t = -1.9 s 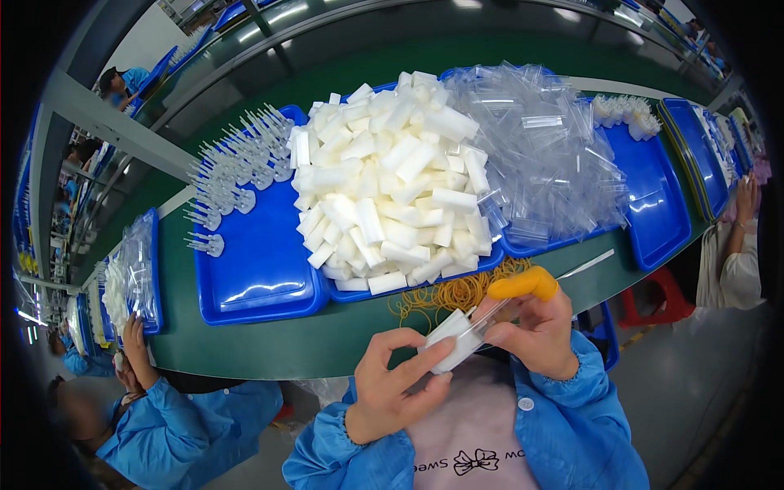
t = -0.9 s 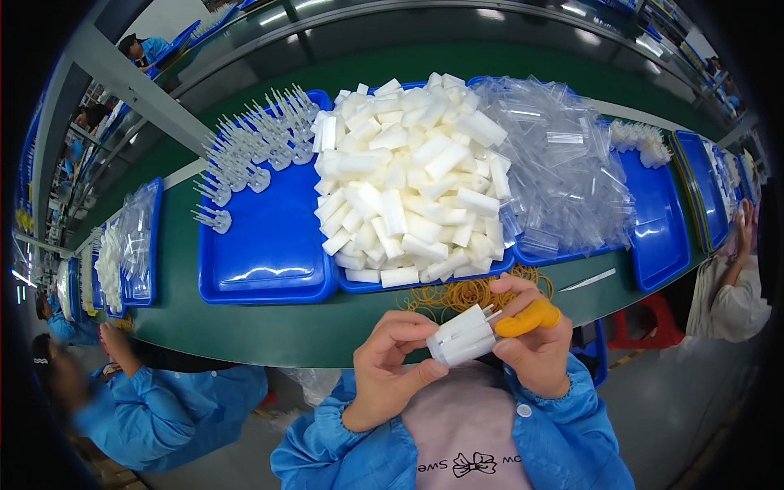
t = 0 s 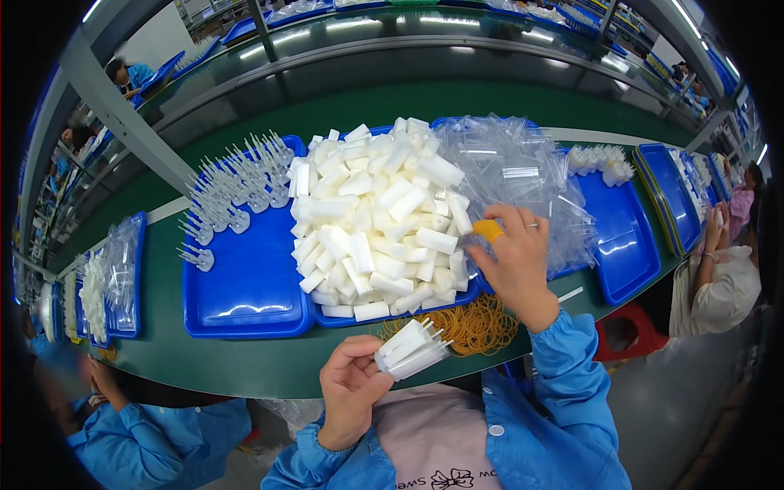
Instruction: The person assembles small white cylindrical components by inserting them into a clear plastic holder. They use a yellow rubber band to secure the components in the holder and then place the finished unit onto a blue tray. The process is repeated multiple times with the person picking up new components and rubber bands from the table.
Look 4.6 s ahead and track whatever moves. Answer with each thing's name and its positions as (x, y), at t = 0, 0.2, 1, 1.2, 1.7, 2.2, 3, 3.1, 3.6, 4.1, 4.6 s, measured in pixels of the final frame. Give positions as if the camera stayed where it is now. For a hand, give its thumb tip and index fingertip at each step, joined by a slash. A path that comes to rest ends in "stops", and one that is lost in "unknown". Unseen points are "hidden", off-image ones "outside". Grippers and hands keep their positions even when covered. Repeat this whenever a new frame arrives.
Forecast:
clear pronged holder with white foam pieces: (412, 349) (409, 348) (427, 362) (427, 366) (433, 366) (443, 368) (460, 376) (461, 373) (464, 371) (439, 368) (429, 367)
clear plastic divider: hidden (493, 254) (475, 321) (475, 323) (468, 327) (482, 328) (491, 340) (490, 337) (488, 339) (488, 340) (466, 340)
left hand: (390, 380)/(377, 347) (390, 379)/(376, 347) (407, 395)/(392, 359) (408, 398)/(392, 361) (417, 401)/(405, 351) (425, 395)/(427, 343) (438, 405)/(450, 353) (441, 400)/(451, 348) (447, 403)/(451, 348) (435, 404)/(431, 376) (417, 401)/(421, 374)
right hand: (480, 250)/(483, 232) (499, 258)/(505, 246) (499, 309)/(503, 303) (507, 314)/(506, 309) (499, 322)/(499, 323) (511, 321)/(519, 333) (522, 328)/(532, 346) (521, 331)/(531, 346) (507, 349)/(506, 335) (494, 347)/(504, 309) (469, 355)/(480, 318)

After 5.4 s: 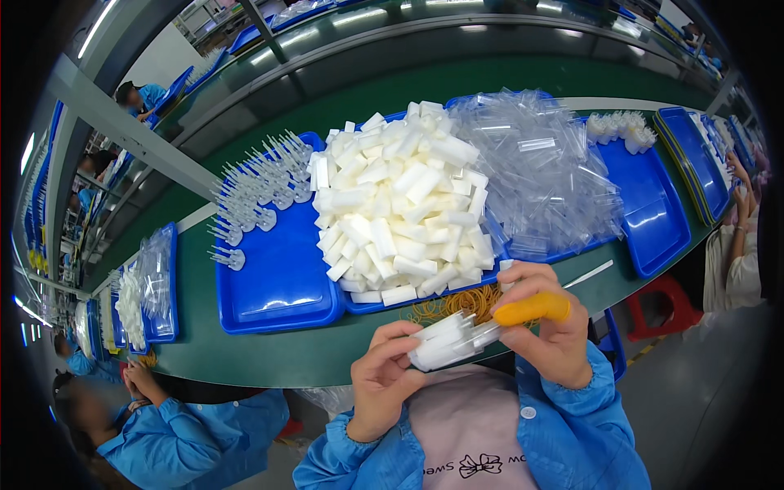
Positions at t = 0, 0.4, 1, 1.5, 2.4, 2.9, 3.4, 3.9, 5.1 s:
clear pronged holder with white foam pieces: (443, 343) (447, 351) (448, 332) (444, 332) (454, 339) (457, 338) (471, 338) (463, 372) (350, 371)
clear plastic divider: (481, 336) (471, 357) hidden hidden hidden hidden hidden hidden hidden
clear plastic divider: hidden hidden hidden hidden (505, 307) (497, 316) (493, 326) (468, 347) hidden
left hand: (432, 375)/(416, 334) (433, 385)/(418, 345) (431, 360)/(419, 326) (426, 361)/(415, 325) (440, 373)/(421, 340) (444, 371)/(433, 340) (453, 371)/(462, 344) (446, 362)/(476, 338) (349, 363)/(360, 330)
right hand: (500, 335)/(503, 312) (496, 357)/(503, 337) (492, 325)/(494, 300) (505, 255)/(504, 243) (527, 288)/(532, 279) (512, 300)/(518, 293) (507, 305)/(513, 293) (478, 353)/(472, 316) (423, 334)/(421, 321)

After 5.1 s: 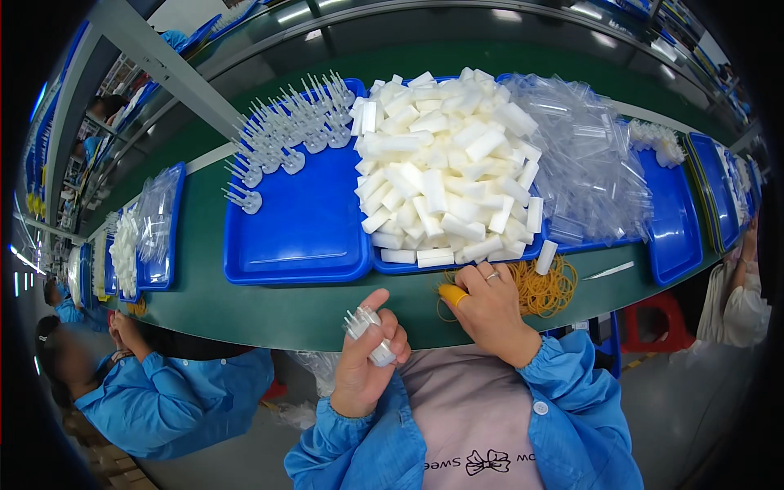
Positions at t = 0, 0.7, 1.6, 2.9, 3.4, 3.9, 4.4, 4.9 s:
clear pronged holder with white foam pieces: (371, 337) (410, 329) (463, 334) (449, 335) (431, 329) (442, 332) (459, 338) (467, 347)
yellow rubber band: (446, 306) (455, 330) hidden (448, 350) (431, 331) (443, 335) (457, 343) (464, 350)
metal tweezers: (609, 271) (609, 271) (609, 271) (609, 271) (607, 286) (632, 297) (595, 289) (539, 302)
left hand: (373, 328)/(385, 292) (449, 336)/(427, 283) (481, 356)/(486, 296) (481, 353)/(464, 285) (400, 311)/(455, 304) (410, 303)/(462, 299) (469, 343)/(475, 308) (486, 366)/(473, 311)
right hand: (450, 305)/(451, 291) (476, 321)/(471, 317) (462, 402)/(455, 381) (525, 332)/(532, 298) (609, 300)/(619, 280) (641, 307)/(644, 298) (575, 299)/(568, 290) (512, 325)/(505, 314)

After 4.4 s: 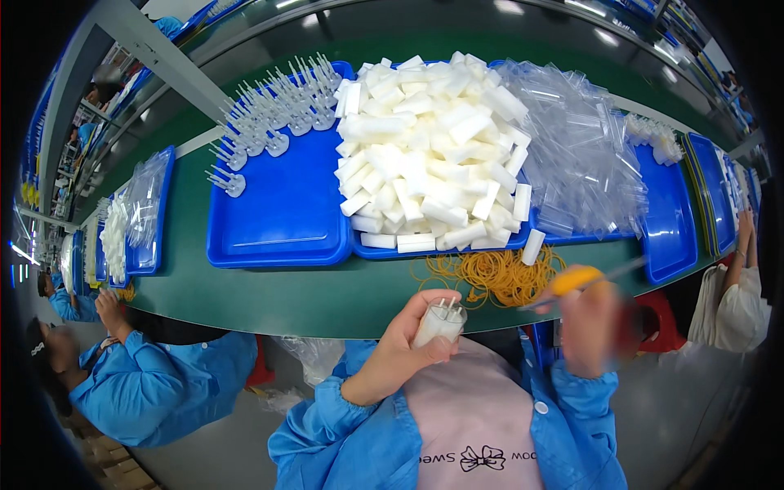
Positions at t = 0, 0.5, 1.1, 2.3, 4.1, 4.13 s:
clear pronged holder with white foam pieces: (440, 327) (448, 337) (450, 333) (426, 338) (445, 344) (443, 345)
yellow rubber band: (437, 332) (444, 340) (448, 337) (424, 342) (442, 354) (441, 353)
metal tweezers: (584, 283) (526, 291) (533, 278) (520, 273) (528, 273) (528, 273)
left hand: (449, 333)/(458, 296) (466, 358)/(455, 300) (445, 328)/(461, 304) (400, 301)/(458, 327) (419, 298)/(467, 319) (418, 299)/(467, 320)
right hand: (563, 292)/(556, 282) (495, 316)/(487, 304) (504, 298)/(497, 284) (495, 293)/(487, 280) (509, 287)/(500, 275) (507, 289)/(498, 277)

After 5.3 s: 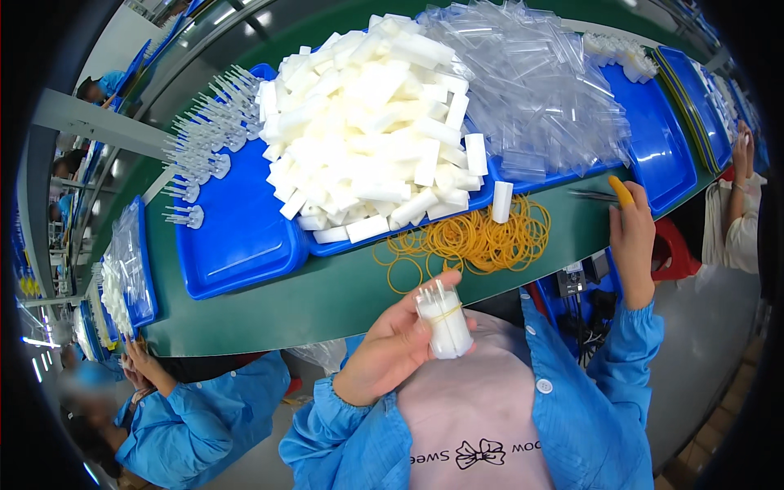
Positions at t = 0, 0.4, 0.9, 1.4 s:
clear pronged holder with white foam pieces: (443, 321) (462, 324) stops
yellow rubber band: (443, 316) (459, 316) (466, 313) (465, 313)
left hand: (426, 318)/(453, 276) (459, 323)/(470, 283) (457, 324)/(479, 284) (448, 320)/(475, 283)
right hand: (617, 206)/(619, 189) (476, 362)/(462, 283) (473, 357)/(470, 278) (471, 359)/(465, 283)

